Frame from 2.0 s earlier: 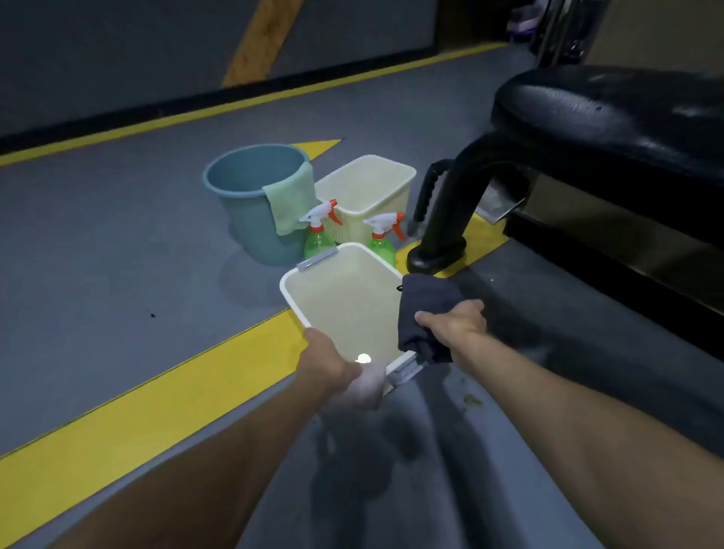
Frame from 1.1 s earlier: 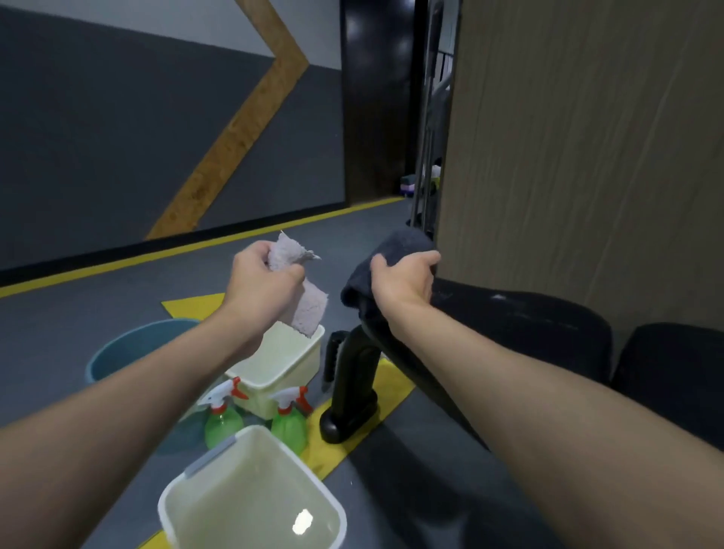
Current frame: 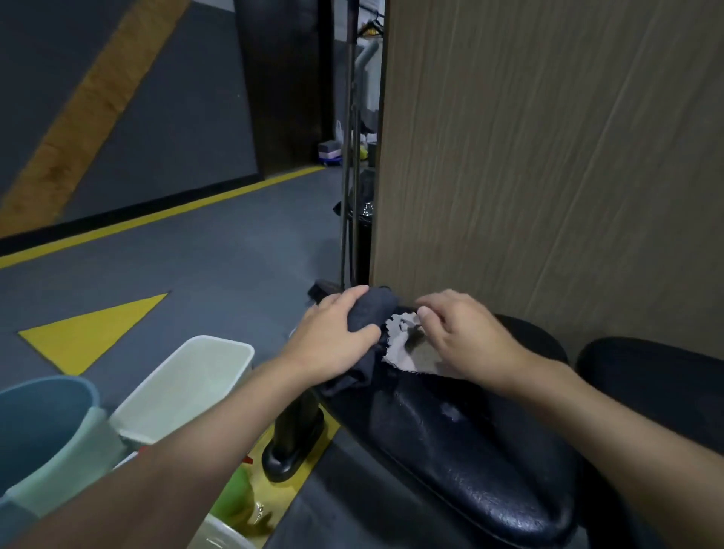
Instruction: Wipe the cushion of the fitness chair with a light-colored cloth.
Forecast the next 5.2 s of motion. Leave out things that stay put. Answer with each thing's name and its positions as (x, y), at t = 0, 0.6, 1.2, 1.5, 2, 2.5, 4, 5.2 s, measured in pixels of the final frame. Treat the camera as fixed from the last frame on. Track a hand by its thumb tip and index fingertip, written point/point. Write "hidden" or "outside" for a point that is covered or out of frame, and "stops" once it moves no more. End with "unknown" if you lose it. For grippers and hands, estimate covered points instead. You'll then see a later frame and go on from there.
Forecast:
small light-colored cloth: (412, 345) (403, 353) (413, 311) (416, 399) (445, 323) (457, 350) (497, 343) (419, 442)
dark gray towel: (360, 331) (361, 327) (377, 325) (389, 320) (391, 322) (392, 321) (390, 322) (386, 329)
left hand: (375, 326)/(365, 281) (377, 320)/(367, 281) (383, 323)/(368, 300) (396, 312)/(380, 293) (395, 320)/(382, 295) (400, 327)/(380, 291) (391, 319)/(377, 295) (383, 302)/(382, 302)
right hand: (416, 311)/(414, 320) (378, 351)/(383, 317) (410, 316)/(416, 303) (405, 431)/(402, 369) (442, 323)/(449, 307) (455, 350)/(452, 320) (495, 350)/(506, 322) (392, 517)/(376, 441)

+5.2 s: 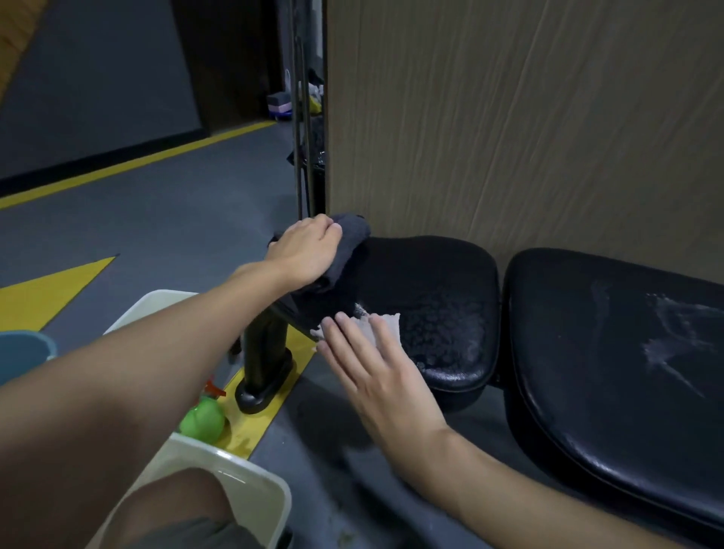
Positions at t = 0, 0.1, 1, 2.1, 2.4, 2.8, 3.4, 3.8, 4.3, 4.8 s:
small light-colored cloth: (368, 331) (393, 347) (466, 262) (383, 241) (425, 242) (445, 275) (549, 318) (554, 255) (572, 362) (556, 272)
dark gray towel: (337, 247) (336, 247) (314, 251) stops
left hand: (333, 222)/(334, 227) (334, 224)/(334, 225) (405, 274)/(423, 257) (398, 270)/(400, 264) (399, 269)/(401, 265) (413, 272)/(417, 257) (486, 302)/(500, 277) (520, 342)/(515, 283) (500, 329)/(515, 290) (563, 389)/(520, 302)
right hand: (348, 394)/(330, 329) (376, 412)/(353, 351) (449, 269)/(488, 269) (385, 230)/(388, 249) (418, 244)/(422, 240) (451, 277)/(432, 269) (534, 336)/(531, 302) (517, 260)/(512, 253) (536, 408)/(518, 357) (534, 283)/(529, 260)

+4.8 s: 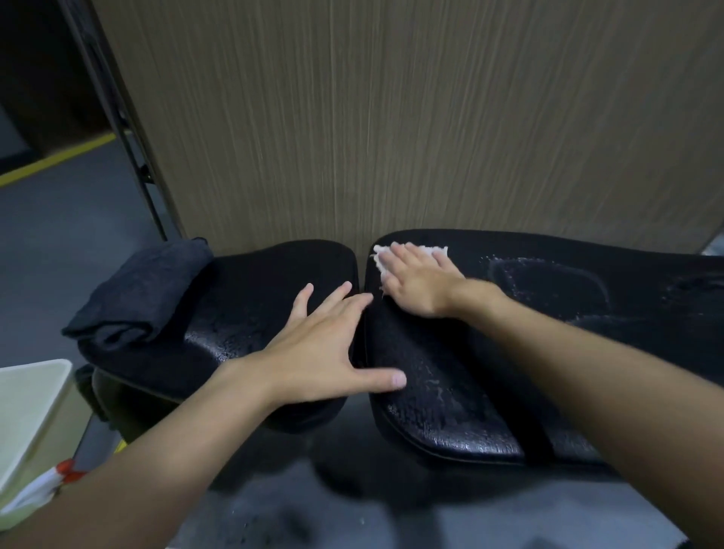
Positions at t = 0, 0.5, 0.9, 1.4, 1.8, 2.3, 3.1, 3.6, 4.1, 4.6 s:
small light-colored cloth: (405, 256) (413, 279) (425, 377) (436, 239) (439, 263) (469, 404) (526, 410) (478, 285) (470, 252) (518, 403)
left hand: (402, 378)/(371, 295) (404, 392)/(374, 298) (378, 346)/(379, 299) (399, 426)/(385, 299) (403, 426)/(387, 299) (420, 422)/(402, 310) (421, 351)/(414, 309) (450, 344)/(439, 300) (450, 344)/(439, 299) (467, 314)/(466, 294)
right hand: (386, 271)/(382, 248) (394, 297)/(389, 269) (424, 430)/(406, 378) (420, 251)/(415, 234) (422, 278)/(416, 256) (469, 383)/(454, 318) (535, 382)/(522, 375) (469, 293)/(469, 261) (464, 260)/(466, 237) (533, 429)/(507, 360)

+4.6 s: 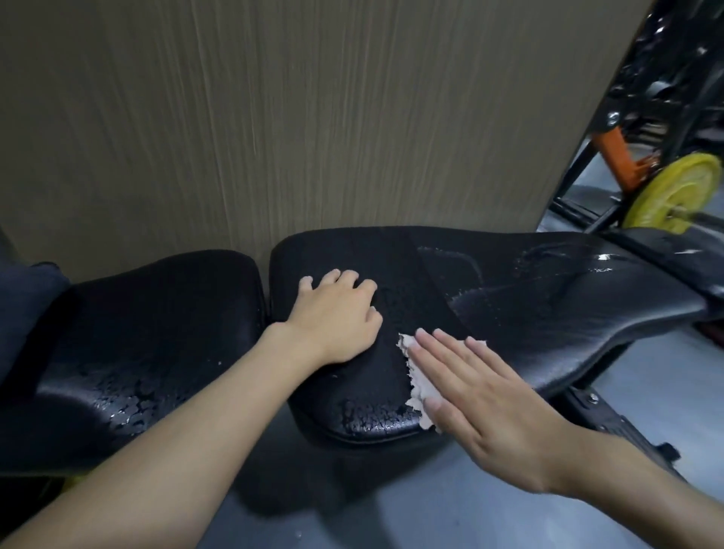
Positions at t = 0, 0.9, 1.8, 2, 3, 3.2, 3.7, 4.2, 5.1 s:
small light-colored cloth: (424, 376) (389, 253) (428, 282) (407, 244) (491, 345) (450, 275) (442, 245) (547, 348) (486, 266)
left hand: (373, 305)/(370, 287) (424, 323)/(410, 297) (468, 324)/(427, 290) (484, 349)/(425, 295) (454, 317)/(447, 282) (507, 336)/(455, 283) (514, 347)/(450, 288) (504, 339)/(457, 283) (532, 340)/(472, 283)
right hand: (438, 395)/(411, 340) (392, 260)/(380, 238) (432, 291)/(414, 261) (411, 247)/(400, 228) (499, 349)/(468, 307) (457, 280)/(438, 254) (445, 250)/(435, 231) (563, 362)/(518, 317) (491, 269)/(474, 244)

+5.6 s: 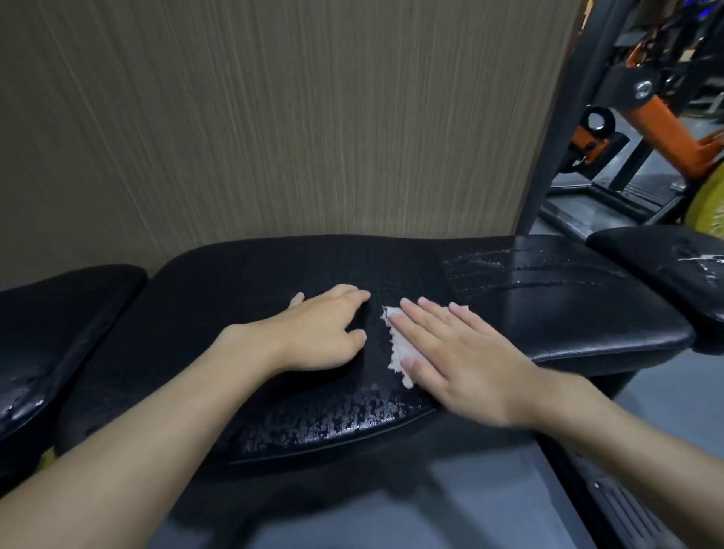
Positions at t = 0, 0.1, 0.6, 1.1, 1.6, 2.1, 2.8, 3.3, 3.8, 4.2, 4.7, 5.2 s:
small light-colored cloth: (405, 342) (403, 308) (409, 254) (449, 353) (433, 250) (474, 315) (450, 246) (525, 331) (482, 245) (555, 313) (503, 244) (593, 299)
left hand: (367, 331)/(368, 288) (382, 329)/(371, 286) (408, 348)/(378, 289) (412, 346)/(387, 289) (459, 350)/(416, 290) (462, 349)/(417, 284) (491, 324)/(440, 274) (494, 320)/(460, 274) (522, 325)/(465, 288) (524, 322)/(469, 278) (535, 329)/(484, 268) (550, 323)/(489, 267)
right hand: (408, 352)/(391, 303) (401, 312)/(394, 275) (408, 256)/(408, 235) (454, 367)/(435, 321) (434, 248)/(432, 236) (479, 329)/(461, 289) (453, 241)/(449, 233) (535, 341)/(507, 303) (485, 242)/(480, 230) (569, 323)/(536, 281) (507, 242)/(499, 228) (600, 306)/(574, 266)

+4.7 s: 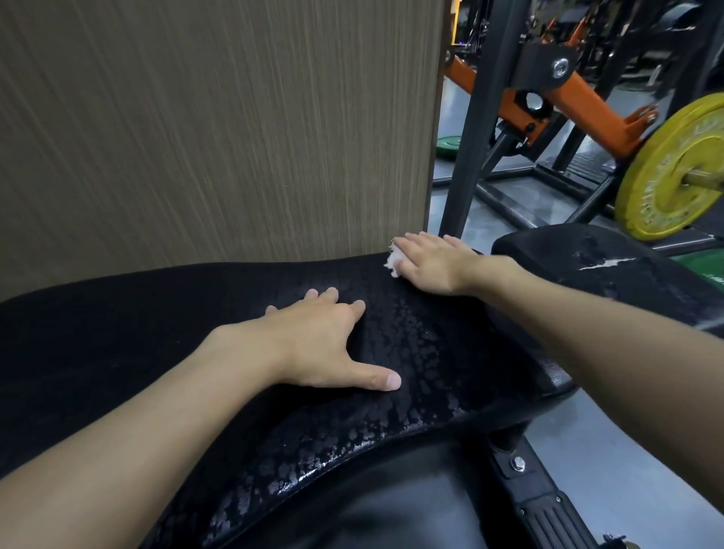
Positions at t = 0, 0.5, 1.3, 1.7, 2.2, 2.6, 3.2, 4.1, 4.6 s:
small light-colored cloth: (398, 259) (468, 340) (453, 275) (494, 320) (425, 250) (284, 270) (46, 297) (145, 321) (371, 285)
left hand: (395, 387)/(360, 299) (407, 383)/(364, 298) (406, 382)/(366, 298) (384, 365)/(364, 301) (218, 370)/(234, 314) (47, 420)/(99, 350) outside (34, 466)/(81, 388) (259, 429)/(284, 361)
right hand: (398, 258)/(396, 239) (471, 353)/(451, 296) (453, 280)/(450, 249) (487, 336)/(493, 288) (411, 255)/(430, 236) (269, 276)/(288, 254) (19, 311)/(54, 279) (144, 338)/(137, 305) (368, 297)/(361, 264)

